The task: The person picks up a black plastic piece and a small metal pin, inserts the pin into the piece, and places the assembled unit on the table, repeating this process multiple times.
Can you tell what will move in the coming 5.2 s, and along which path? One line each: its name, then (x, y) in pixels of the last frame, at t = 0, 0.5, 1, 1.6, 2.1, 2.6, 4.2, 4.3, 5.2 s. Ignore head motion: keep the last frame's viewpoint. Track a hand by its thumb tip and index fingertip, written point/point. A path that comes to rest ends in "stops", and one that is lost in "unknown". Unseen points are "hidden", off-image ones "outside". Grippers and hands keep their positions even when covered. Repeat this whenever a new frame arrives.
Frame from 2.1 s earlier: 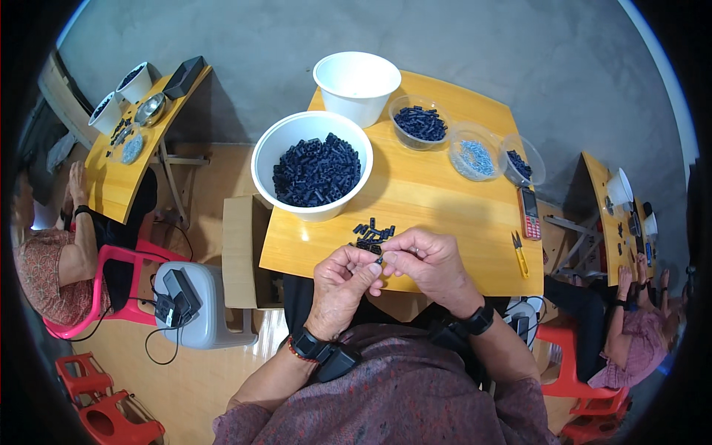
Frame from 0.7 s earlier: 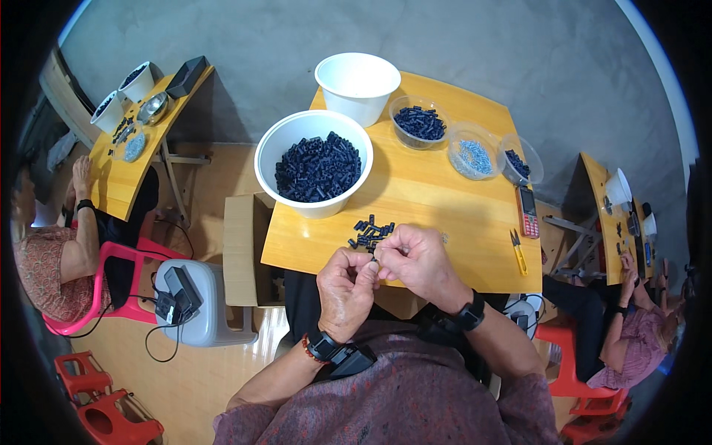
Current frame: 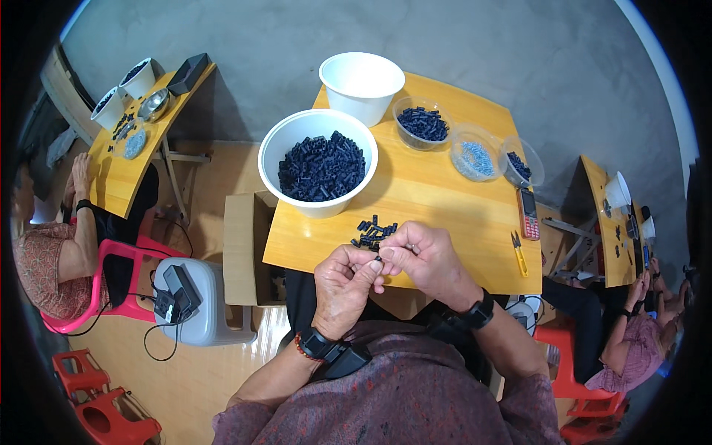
small black plastic piece: (378, 258) (382, 255) (387, 260) (389, 263) (388, 264) (389, 265) stops
right hand: (385, 252)/(387, 254) (394, 252)/(390, 249) (401, 257)/(396, 252) (403, 259)/(397, 255) (398, 263)/(395, 256) (398, 264)/(396, 259) (397, 270)/(394, 261) (397, 269)/(394, 255) (394, 279)/(395, 257)

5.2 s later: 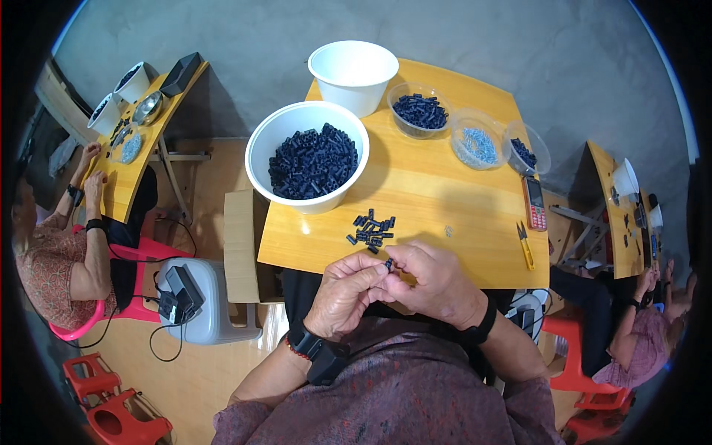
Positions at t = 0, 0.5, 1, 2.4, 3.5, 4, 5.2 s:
small black plastic piece: (389, 265) (397, 284) (392, 277) (398, 276) (390, 267) (390, 268) (392, 275)
left hand: (379, 268)/(384, 266) (392, 284)/(393, 286) (387, 278)/(388, 280) (391, 279)/(394, 281) (388, 273)/(383, 273) (382, 267)/(386, 271) (388, 277)/(386, 276)
right hand: (391, 276)/(391, 253) (395, 297)/(403, 285) (392, 290)/(397, 271) (394, 300)/(398, 281) (401, 264)/(394, 256) (408, 266)/(403, 258) (403, 272)/(394, 266)

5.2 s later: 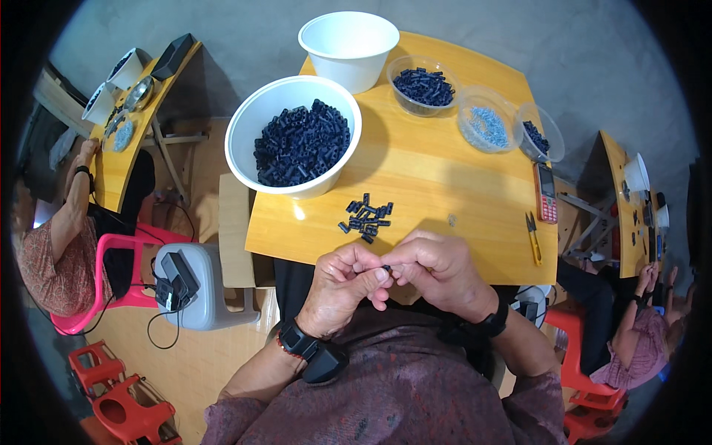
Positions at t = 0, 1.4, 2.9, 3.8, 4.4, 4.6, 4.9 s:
small metal pin: hidden hidden hidden hidden hidden (418, 253) (394, 265)
left hand: (383, 270)/(381, 269) (370, 259)/(374, 263) (391, 283)/(387, 275) unknown
right hand: (400, 266)/(390, 259) (377, 283)/(381, 257) (402, 285)/(405, 277) (464, 216)/(466, 216) (469, 223)/(469, 219) (432, 249)/(430, 248) (401, 263)/(400, 259)

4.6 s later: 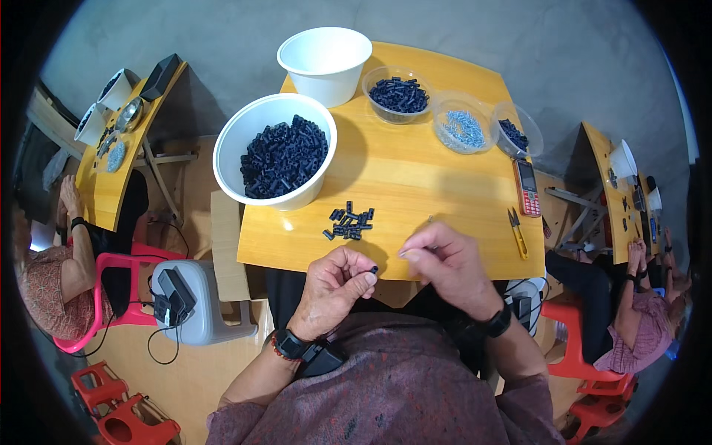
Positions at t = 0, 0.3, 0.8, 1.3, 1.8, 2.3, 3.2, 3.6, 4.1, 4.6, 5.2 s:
small black plastic piece: (374, 269) (374, 270) (372, 271) (370, 268) (330, 243) (310, 234) (317, 234) (310, 231) (324, 235) (353, 250) (351, 253)
small metal pin: (400, 255) (378, 268) (376, 267) (374, 267) (370, 213) (359, 212) hidden hidden (349, 230) (358, 244) hidden
left hand: (374, 275)/(370, 270) (374, 275)/(371, 269) (372, 275)/(369, 272) (368, 270)/(368, 269) (334, 250)/(331, 247) (310, 238)/(307, 236) (316, 239)/(313, 236) (310, 236)/(307, 234) (325, 241)/(321, 237) (350, 254)/(351, 250) (345, 255)/(349, 251)
right hand: (414, 250)/(412, 250) (385, 266)/(383, 261) (382, 271)/(379, 264) (383, 269)/(379, 264) (379, 218)/(378, 210) (371, 213)/(367, 206) (363, 224)/(355, 219) (362, 222)/(360, 217) (360, 231)/(361, 227) (368, 247)/(362, 240) (370, 248)/(358, 246)

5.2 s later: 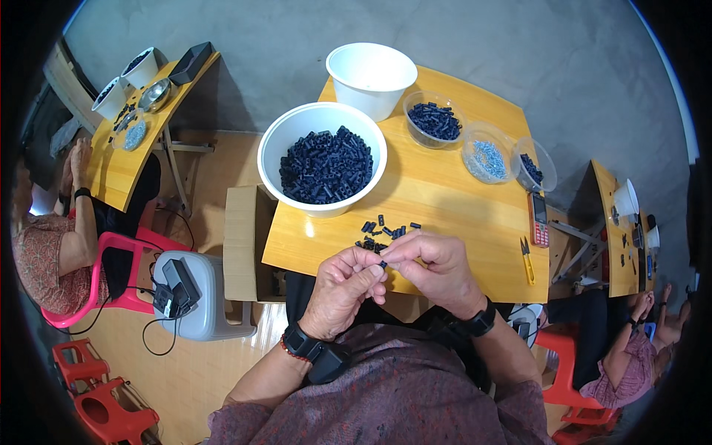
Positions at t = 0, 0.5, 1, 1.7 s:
right hand: (400, 262)/(391, 259) (396, 262)/(394, 255) (395, 271)/(393, 252) (380, 285)/(387, 272)

